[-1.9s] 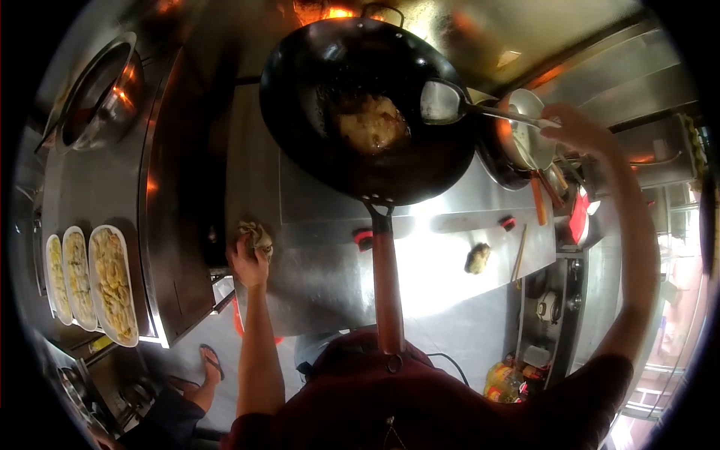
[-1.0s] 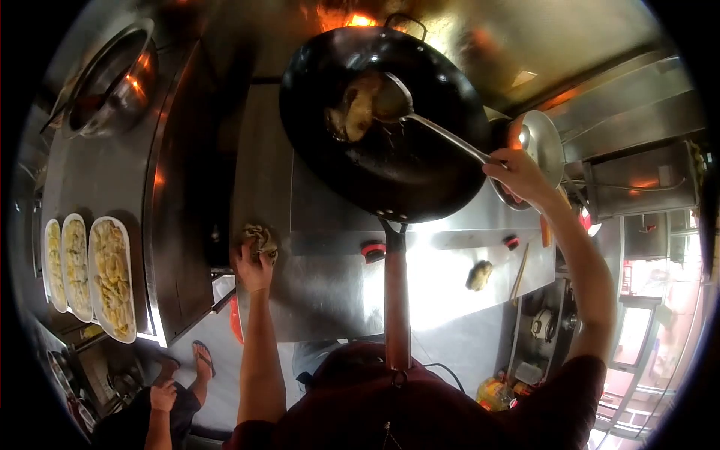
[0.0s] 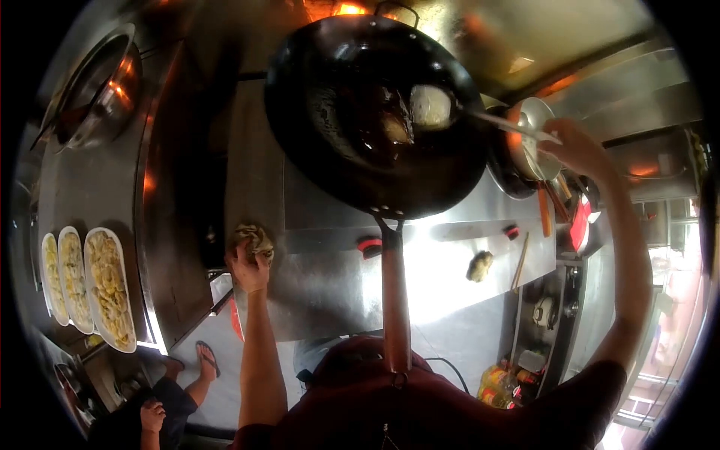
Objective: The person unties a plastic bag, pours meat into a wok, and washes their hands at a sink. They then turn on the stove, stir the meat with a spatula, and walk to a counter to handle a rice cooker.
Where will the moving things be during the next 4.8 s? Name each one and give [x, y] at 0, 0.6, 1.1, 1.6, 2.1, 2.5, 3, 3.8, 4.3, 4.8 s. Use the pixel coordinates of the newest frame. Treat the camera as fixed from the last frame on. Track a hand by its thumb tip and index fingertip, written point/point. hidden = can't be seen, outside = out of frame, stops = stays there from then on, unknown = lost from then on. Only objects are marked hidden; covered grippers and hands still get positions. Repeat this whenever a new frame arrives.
long metal spatula: [478, 115] [459, 174] [450, 140] [474, 146] [453, 173] [456, 173] [453, 167] [440, 141] [446, 181] [420, 166]
right hand: [546, 144]/[546, 137] [548, 246]/[527, 214] [511, 207]/[501, 173] [539, 226]/[531, 191] [505, 244]/[495, 210] [522, 247]/[513, 209] [507, 228]/[494, 193] [499, 203]/[482, 167] [513, 256]/[501, 219] [477, 240]/[465, 205]

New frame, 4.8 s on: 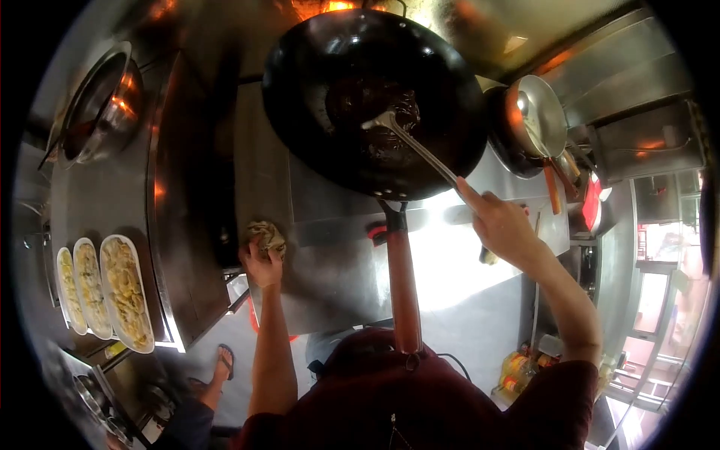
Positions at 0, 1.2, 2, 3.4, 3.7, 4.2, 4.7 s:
long metal spatula: [419, 148] [456, 163] [440, 112] [429, 129] [463, 152] [450, 132] [460, 124]
right hand: [481, 218]/[466, 183] [525, 229]/[507, 194] [501, 174]/[481, 138] [497, 187]/[476, 153] [529, 214]/[508, 179] [512, 191]/[490, 160] [531, 181]/[506, 149]

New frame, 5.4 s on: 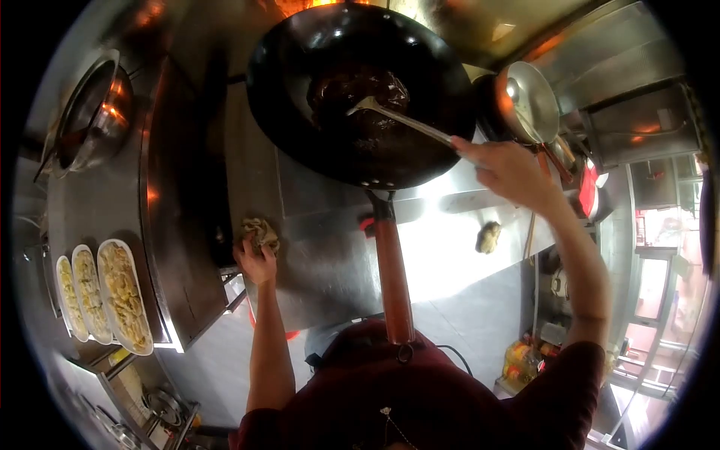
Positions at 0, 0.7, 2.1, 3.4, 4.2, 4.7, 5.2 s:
long metal spatula: [407, 121] [440, 125] [467, 152] stops
meat in dark sauce: [358, 103] [364, 97] [377, 113] [377, 113] hidden hidden hidden
red and black stove knob: [368, 226] [368, 226] [366, 223] [356, 216] hidden hidden hidden
left hand: [264, 244]/[252, 232] [292, 272]/[269, 249] [369, 225]/[389, 235] [358, 211]/[364, 218] [534, 305]/[533, 306] [534, 306]/[533, 309] [554, 316]/[550, 316]
right hand: [487, 172]/[462, 143] [492, 181]/[478, 149] [549, 286]/[554, 275] [547, 311]/[550, 303] [560, 387]/[565, 386] [579, 411]/[583, 411] [593, 396]/[597, 395]

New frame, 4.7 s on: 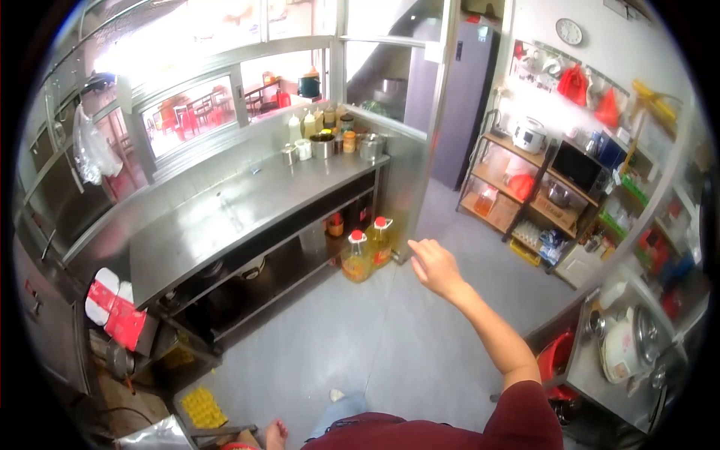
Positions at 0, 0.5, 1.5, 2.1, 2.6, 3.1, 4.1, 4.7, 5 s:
left hand: [274, 417]/[278, 421] [269, 362]/[273, 365] outside outside unknown
right hand: [417, 259]/[414, 243] [368, 165]/[364, 155] outside unknown

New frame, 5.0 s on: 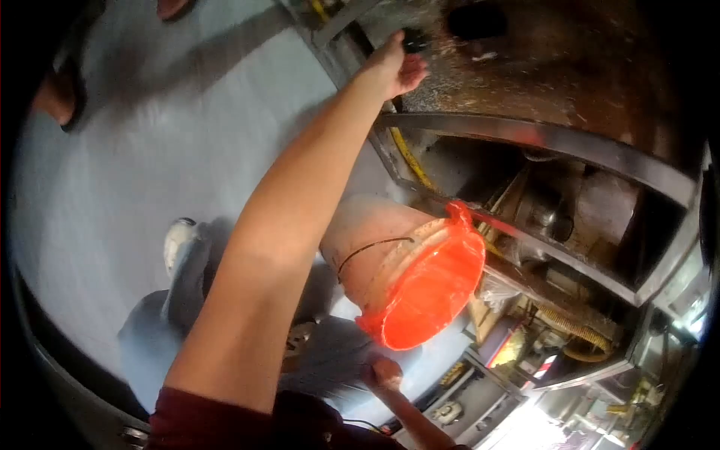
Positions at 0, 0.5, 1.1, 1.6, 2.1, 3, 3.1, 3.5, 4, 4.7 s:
black gas valve knob: [414, 40] [411, 38] [408, 36] [421, 40] [440, 42] hidden hidden hidden hidden hidden
left hand: [399, 32]/[419, 59] [401, 37]/[408, 54] [403, 41]/[409, 48] [404, 38]/[404, 52] [343, 214]/[325, 207] outside unknown
right hand: [367, 365]/[369, 362] [338, 377]/[344, 374] [344, 367]/[349, 364] [354, 369]/[361, 366] [373, 407]/[379, 402] outside outside outside [495, 436]/[490, 435] [509, 445]/[502, 445]

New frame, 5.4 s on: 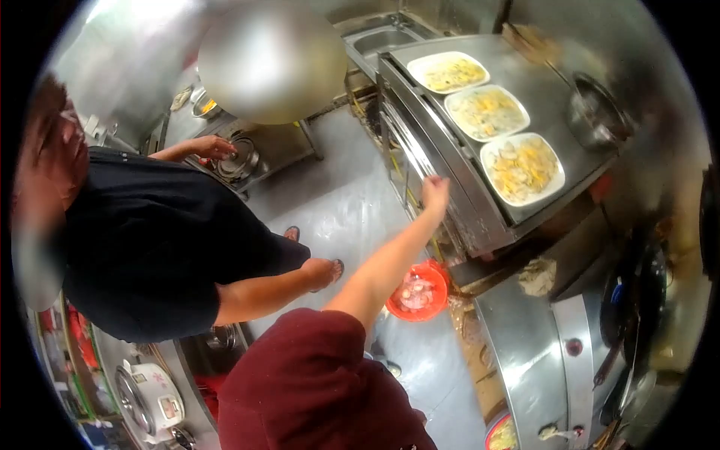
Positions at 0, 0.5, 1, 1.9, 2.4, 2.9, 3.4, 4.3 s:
long metal spatula: [622, 402] [622, 402] [622, 402] [653, 393] [662, 351] [654, 364] [663, 383] [660, 385]
meat in dark sauce: hidden hidden [636, 325] [651, 336] [643, 312] [636, 323] [646, 332] [646, 334]
left hand: [447, 181]/[438, 180] [414, 248]/[411, 249] [387, 356]/[381, 358] [406, 332]/[408, 334] [439, 356]/[439, 356] [404, 368]/[404, 371] [428, 351]/[429, 351] [425, 362]/[425, 363]
right hand: [411, 410]/[409, 409] [443, 406]/[440, 404] outside [632, 420]/[642, 410] [655, 365]/[655, 364] [648, 379]/[649, 382] unknown

